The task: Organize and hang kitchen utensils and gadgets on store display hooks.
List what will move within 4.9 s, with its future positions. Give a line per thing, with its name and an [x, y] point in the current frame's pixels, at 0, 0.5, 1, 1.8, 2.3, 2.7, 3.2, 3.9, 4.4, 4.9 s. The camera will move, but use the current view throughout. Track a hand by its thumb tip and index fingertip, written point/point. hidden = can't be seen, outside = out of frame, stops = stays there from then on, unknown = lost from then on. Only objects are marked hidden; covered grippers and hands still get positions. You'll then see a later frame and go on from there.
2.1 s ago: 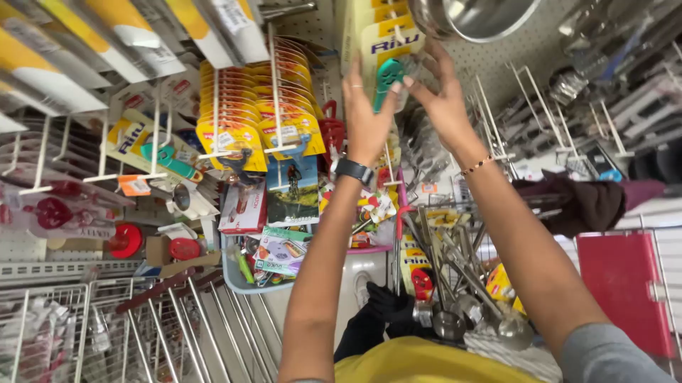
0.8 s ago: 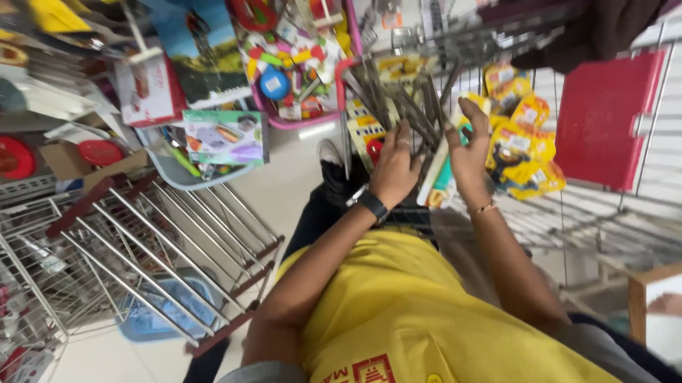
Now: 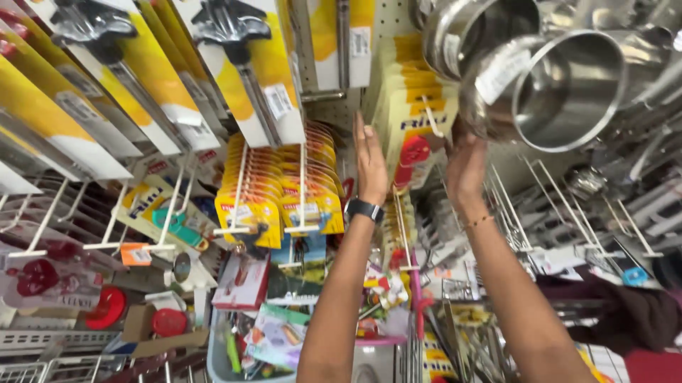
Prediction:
red Ritu pizza cutter pack: [418, 147] [418, 147] [426, 158] [422, 159] [431, 171] [433, 183] [421, 176] [431, 184] [487, 251] outside
stack of Ritu pizza cutter packs: [403, 77] [401, 59] [395, 72] [404, 81] [408, 84] [406, 98] [405, 106] [418, 103] stops
left hand: [369, 130]/[359, 112] [366, 70]/[368, 64] [369, 87]/[374, 78] [352, 67]/[351, 59] [358, 77]/[374, 56] [359, 100]/[370, 76] [349, 146]/[347, 118] [429, 226]/[390, 187] [461, 285]/[439, 246] outside/[496, 365]
right hand: [485, 135]/[464, 113] [460, 91]/[441, 85] [464, 101]/[444, 91] [471, 77]/[444, 67] [454, 109]/[441, 102] [458, 114]/[439, 112] [475, 129]/[454, 116] [444, 203]/[466, 178] [500, 270]/[531, 241] outside/[561, 371]

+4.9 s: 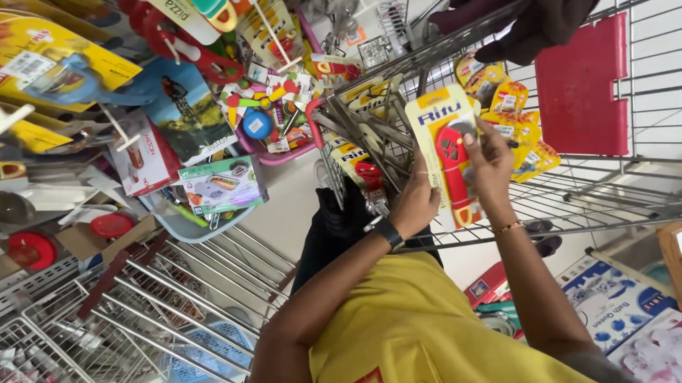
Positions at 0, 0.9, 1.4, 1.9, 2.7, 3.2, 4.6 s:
red Ritu pizza cutter pack: [452, 154] [460, 168] [460, 168] hidden hidden hidden hidden
teal Ritu pizza cutter pack: [208, 9] [208, 9] outside [455, 151] [490, 173] [490, 173] hidden
red Ritu pizza cutter pack: hidden hidden hidden hidden outside outside [477, 158]
left hand: [437, 188]/[411, 142] [222, 11]/outside [259, 71]/[125, 21] [442, 182]/[415, 137] outside outside outside
right hand: [465, 138]/[473, 118] outside [276, 58]/outside [454, 170]/[481, 138] [266, 28]/outside outside [278, 15]/outside

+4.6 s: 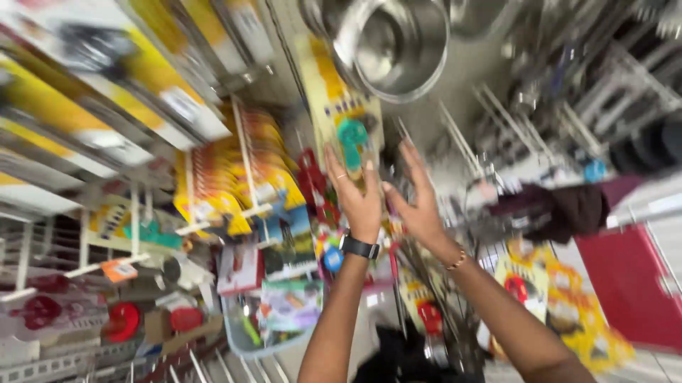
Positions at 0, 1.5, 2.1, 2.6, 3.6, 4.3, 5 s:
teal Ritu pizza cutter pack: [352, 136] [508, 306] [511, 313] [514, 323] hidden hidden hidden
red Ritu pizza cutter pack: hidden [328, 128] [356, 125] [393, 158] [603, 287] stops
red Ritu pizza cutter pack: hidden hidden hidden hidden [356, 122] [360, 122] [392, 140]
left hand: [371, 168]/[329, 149] [481, 283]/[466, 249] [359, 139]/[320, 120] [381, 175]/[350, 148] [452, 248]/[447, 224] [371, 140]/[327, 117] [382, 153]/[345, 127]
right hand: [389, 189]/[405, 148] [495, 285]/[517, 264] [369, 150]/[383, 111] [410, 194]/[426, 145] [462, 252]/[478, 224] [371, 131]/[385, 96] [413, 163]/[426, 111]

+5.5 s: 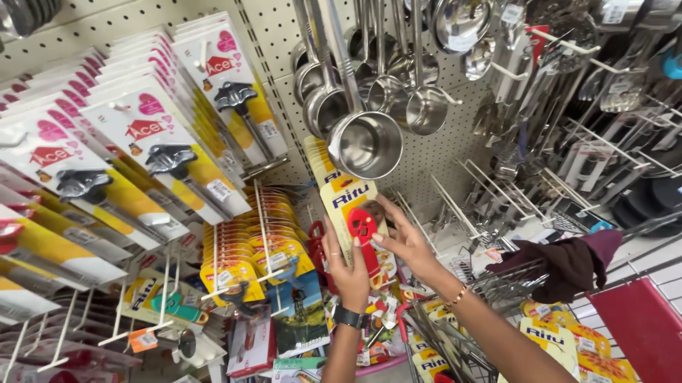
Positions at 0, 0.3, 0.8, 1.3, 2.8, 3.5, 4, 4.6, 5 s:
red Ritu pizza cutter pack: [361, 226] [405, 267] [522, 372] [536, 356] hidden hidden hidden hidden hidden
red Ritu pizza cutter pack: hidden [344, 195] [344, 195] [344, 195] [483, 339] [502, 365] stops
teal Ritu pizza cutter pack: hidden hidden hidden hidden [346, 194] [346, 194] [343, 188] [362, 222] [405, 241]
left hand: [356, 240]/[326, 217] [396, 281]/[370, 254] outside/[499, 354] [400, 257]/[372, 232] [457, 339]/[444, 304] [427, 288]/[409, 266] [351, 206]/[319, 187] [351, 233]/[336, 215] [376, 264]/[360, 242]
right hand: [376, 239]/[378, 197] [416, 286]/[424, 244] outside/[546, 376] [413, 269]/[422, 236] [486, 356]/[502, 325] [448, 307]/[457, 275] [353, 189]/[363, 166] [378, 223]/[388, 184] [422, 285]/[416, 242]

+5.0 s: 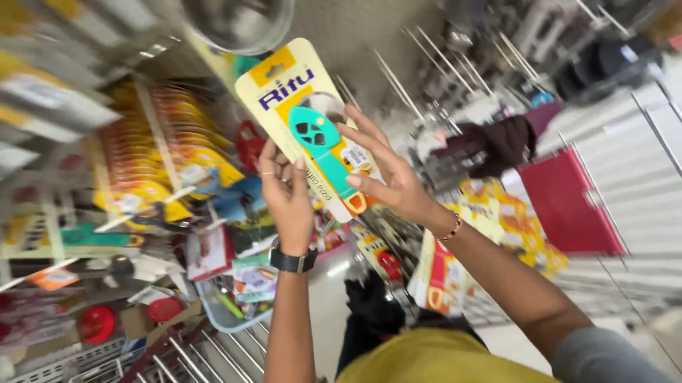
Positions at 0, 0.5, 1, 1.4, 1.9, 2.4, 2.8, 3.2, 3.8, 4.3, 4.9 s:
teal Ritu pizza cutter pack: [314, 133] [454, 234] [449, 253] [449, 253] [449, 253] [449, 253] [449, 253] [449, 253] hidden hidden hidden
teal Ritu pizza cutter pack: [240, 64] [240, 64] [240, 64] [240, 64] [253, 75] [283, 94] [283, 102] [389, 184] [456, 238] [441, 240] [441, 240]
left hand: [303, 162]/[281, 137] [431, 246]/[425, 221] [393, 198]/[379, 175] [282, 95]/[233, 78] [267, 94]/[233, 75] [268, 104]/[244, 84] [264, 110]/[244, 96] [360, 191]/[348, 174] [430, 247]/[417, 225] [301, 109]/[259, 94] [259, 88]/[244, 78]
right hand: [352, 182]/[344, 130] [464, 255]/[470, 231] [417, 216]/[422, 186] [297, 94]/[306, 53] [278, 77]/[289, 38] [313, 102]/[305, 59] [322, 97]/[305, 68] [407, 201]/[397, 171] [451, 248]/[460, 225] [330, 142]/[330, 105] [284, 83]/[287, 39]

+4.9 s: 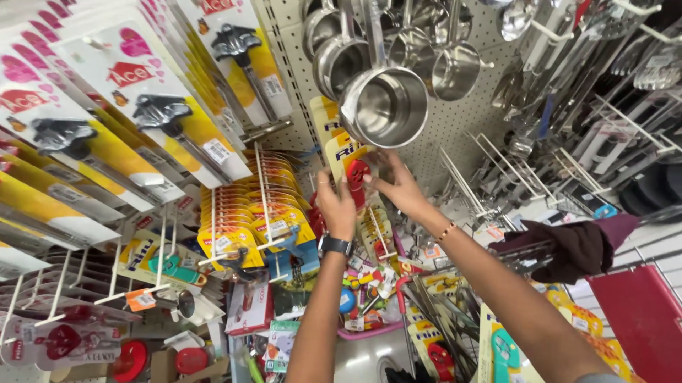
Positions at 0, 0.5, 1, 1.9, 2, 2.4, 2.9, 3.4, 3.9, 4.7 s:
red Ritu pizza cutter pack: [357, 172] [432, 260] [504, 358] [462, 341] stops
red Ritu pizza cutter pack: hidden [360, 155] [356, 151] [348, 144] [347, 144] [359, 173] [381, 187] [372, 197] [471, 317] [495, 352]
left hand: [342, 177]/[331, 168] [404, 257]/[387, 232] [480, 354]/[475, 326] [356, 163]/[320, 144] [355, 163]/[321, 142] [345, 178]/[333, 169] [356, 186]/[341, 174] [349, 195]/[335, 186] [447, 310]/[438, 291] [376, 195]/[345, 176]
right hand: [366, 178]/[374, 144] [441, 265]/[450, 223] [518, 367]/[531, 346] [366, 166]/[382, 137] [361, 162]/[368, 139] [374, 176]/[380, 151] [396, 186]/[395, 152] [383, 177]/[379, 153] [476, 314]/[494, 285] [401, 220]/[404, 187]

